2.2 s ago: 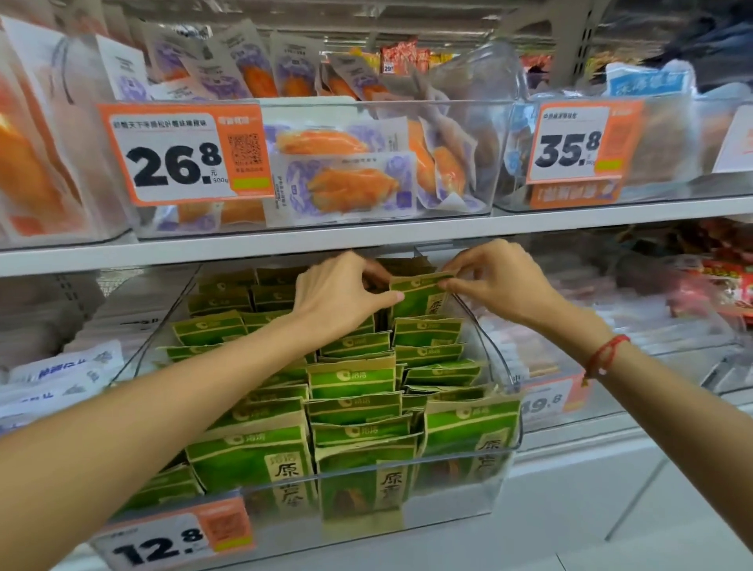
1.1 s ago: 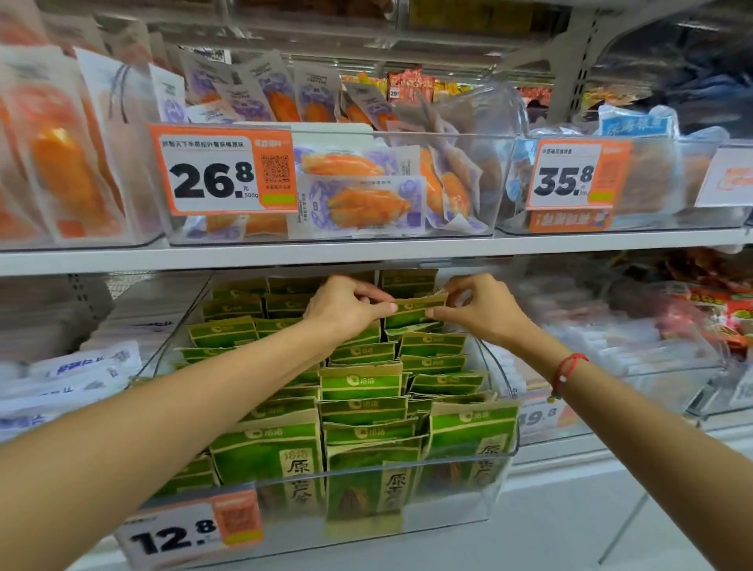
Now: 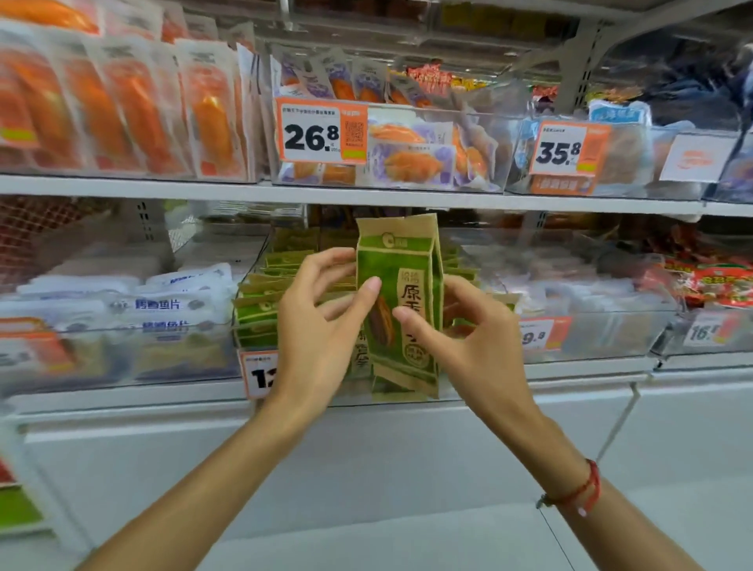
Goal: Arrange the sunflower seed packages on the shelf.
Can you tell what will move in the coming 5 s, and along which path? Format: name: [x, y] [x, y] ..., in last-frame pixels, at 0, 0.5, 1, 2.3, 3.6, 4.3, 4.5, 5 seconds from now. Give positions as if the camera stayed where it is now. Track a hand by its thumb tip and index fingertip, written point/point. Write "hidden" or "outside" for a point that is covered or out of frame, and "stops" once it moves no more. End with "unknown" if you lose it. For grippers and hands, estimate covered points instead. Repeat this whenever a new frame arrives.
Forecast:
green sunflower seed packet: [400, 306] [382, 380] [397, 396] [385, 315] [414, 372] [387, 317] [393, 305] [406, 284]
left hand: [381, 277]/[364, 245] [400, 355]/[379, 335] [400, 360]/[400, 348] [362, 295]/[357, 281] [407, 349]/[407, 334] [376, 310]/[371, 293] [372, 310]/[354, 273] [386, 320]/[375, 294]
right hand: [398, 307]/[407, 280] [384, 378]/[375, 326] [417, 327]/[406, 328] [408, 333]/[414, 285] [425, 314]/[413, 305] [377, 366]/[393, 304] [412, 337]/[415, 296] [425, 324]/[431, 285]

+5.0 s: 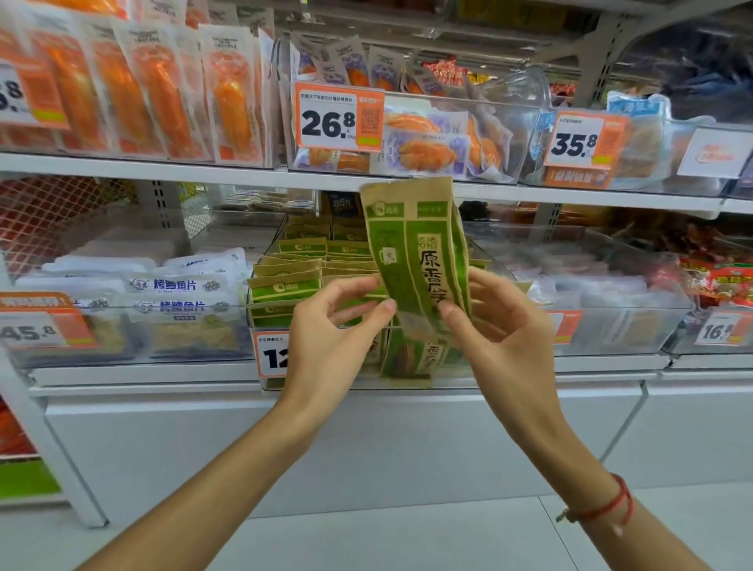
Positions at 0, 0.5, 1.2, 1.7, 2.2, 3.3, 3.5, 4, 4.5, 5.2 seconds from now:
green sunflower seed packet: [419, 265] [398, 268] [466, 177] [448, 235] [452, 243] [449, 252] [449, 252] hidden hidden hidden
green sunflower seed packet: hidden hidden hidden hidden hidden hidden [446, 241] [452, 233] [468, 220] [397, 345]
left hand: [398, 300]/[388, 274] [393, 284]/[407, 264] [453, 198]/[468, 175] [435, 239]/[434, 226] [445, 232]/[436, 228] [431, 230]/[429, 231] [434, 236]/[432, 238] [439, 237]/[430, 211] [446, 210]/[452, 179] [373, 292]/[377, 281]
right hand: [436, 305]/[443, 267] [420, 325]/[417, 282] [485, 191]/[485, 173] [459, 244]/[461, 230] [463, 237]/[464, 236] [468, 239]/[465, 235] [460, 240]/[457, 240] [474, 234]/[466, 226] [495, 218]/[503, 181] [433, 280]/[419, 281]

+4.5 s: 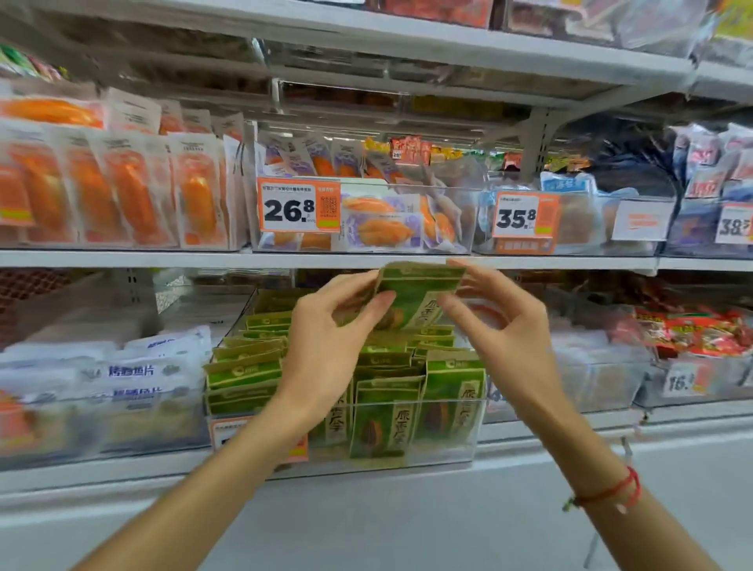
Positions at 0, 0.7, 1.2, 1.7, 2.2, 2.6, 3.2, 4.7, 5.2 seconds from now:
green sunflower seed packet: [415, 300] [354, 429] [364, 428] [345, 394] [320, 375] [346, 358] [330, 353] [354, 379] [371, 350]
left hand: [393, 293]/[397, 264] [328, 374]/[331, 363] [356, 391]/[362, 359] [352, 370]/[339, 338] [335, 355]/[302, 318] [323, 354]/[329, 333] [320, 350]/[320, 334] [356, 387]/[332, 352] [358, 362]/[323, 303]
right hand: [441, 296]/[444, 263] [388, 358]/[374, 360] [371, 364]/[358, 351] [355, 389]/[344, 355] [329, 418]/[331, 363] [373, 387]/[377, 349] [312, 432]/[354, 344] [390, 380]/[374, 346] [392, 357]/[402, 318]

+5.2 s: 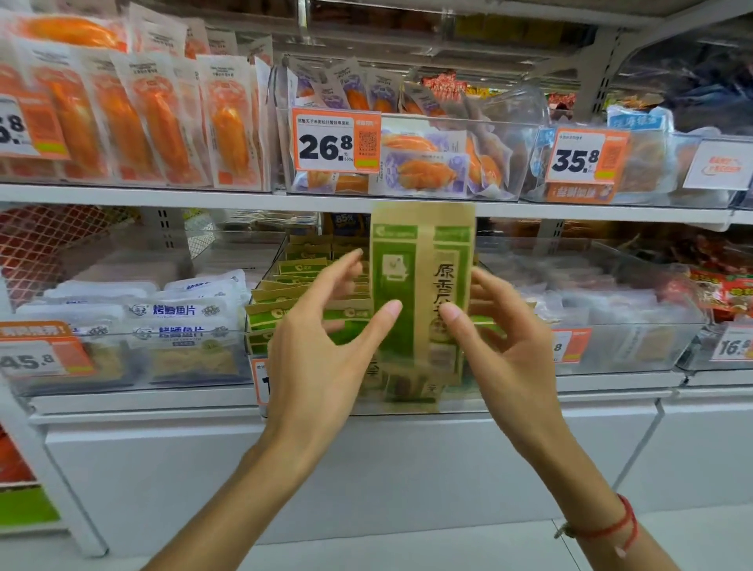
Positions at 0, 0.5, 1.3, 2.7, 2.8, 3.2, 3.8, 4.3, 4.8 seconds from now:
green sunflower seed packet: [420, 294] [429, 257] [567, 233] [453, 265] [446, 265] [449, 271] [447, 267] hidden hidden
green sunflower seed packet: hidden hidden hidden hidden hidden hidden [444, 247] [440, 252] [463, 250]
left hand: [407, 305]/[369, 243] [416, 268]/[426, 244] [453, 264]/[448, 239] [441, 255]/[436, 261] [437, 256]/[432, 264] [445, 262]/[454, 259] [445, 251]/[437, 239] [442, 262]/[439, 263] [440, 264]/[429, 243]
right hand: [442, 302]/[453, 262] [421, 306]/[428, 268] [547, 250]/[561, 231] [458, 264]/[457, 266] [453, 264]/[456, 267] [454, 270]/[449, 270] [460, 250]/[461, 265] [448, 253]/[453, 251] [477, 256]/[476, 249]

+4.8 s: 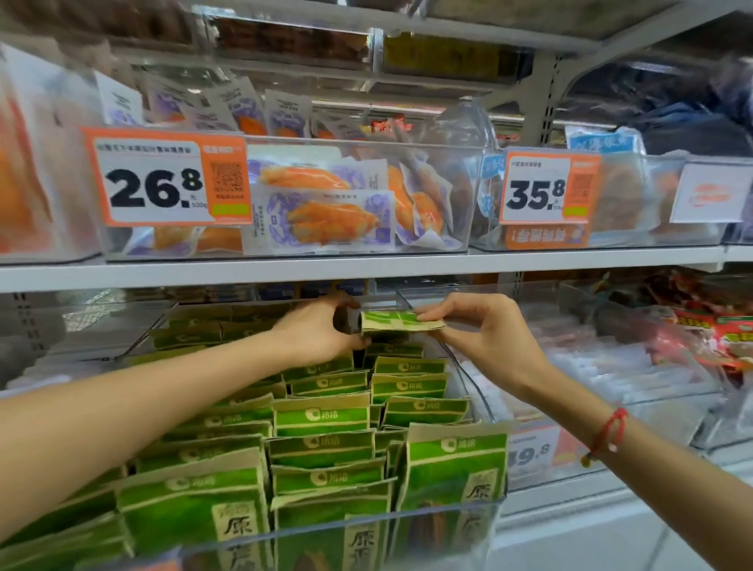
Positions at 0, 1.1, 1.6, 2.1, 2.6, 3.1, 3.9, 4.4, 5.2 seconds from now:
green sunflower seed packet: [400, 321] outside outside outside outside outside outside [155, 550] [181, 550]
left hand: [375, 338]/[361, 306] outside outside outside/[103, 491] outside/[240, 538] outside/[127, 477] outside outside/[163, 530] outside/[102, 547]
right hand: [422, 329]/[417, 321] [254, 561]/outside outside/[235, 540] outside/[241, 555] [277, 542]/[241, 526] outside [333, 507]/[342, 489] outside/[254, 506] [293, 566]/[274, 494]

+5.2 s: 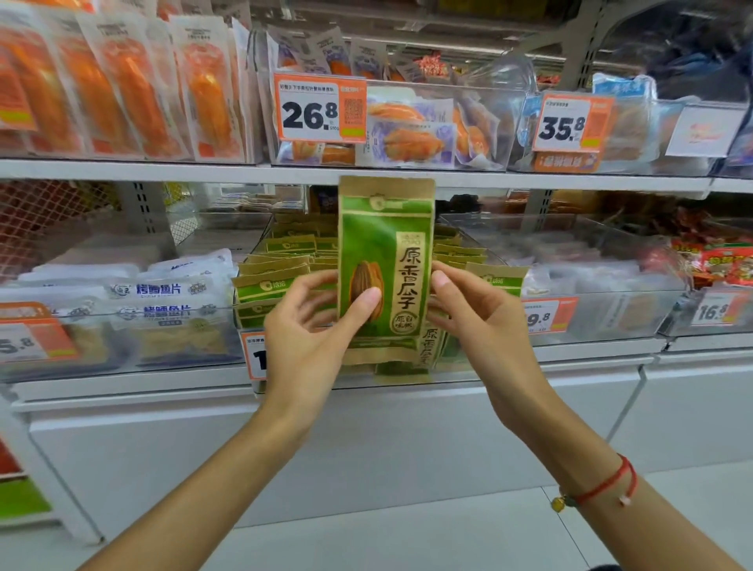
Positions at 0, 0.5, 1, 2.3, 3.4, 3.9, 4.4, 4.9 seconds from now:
green sunflower seed packet: [384, 271] [415, 298] [425, 283] [452, 221] hidden [432, 223] hidden hidden
left hand: [379, 293]/[353, 266] [421, 324]/[401, 291] [394, 305]/[393, 265] [437, 246]/[427, 262] unknown
right hand: [429, 280]/[415, 261] [403, 301]/[389, 298] [435, 299]/[426, 275] [466, 229]/[457, 214] unknown

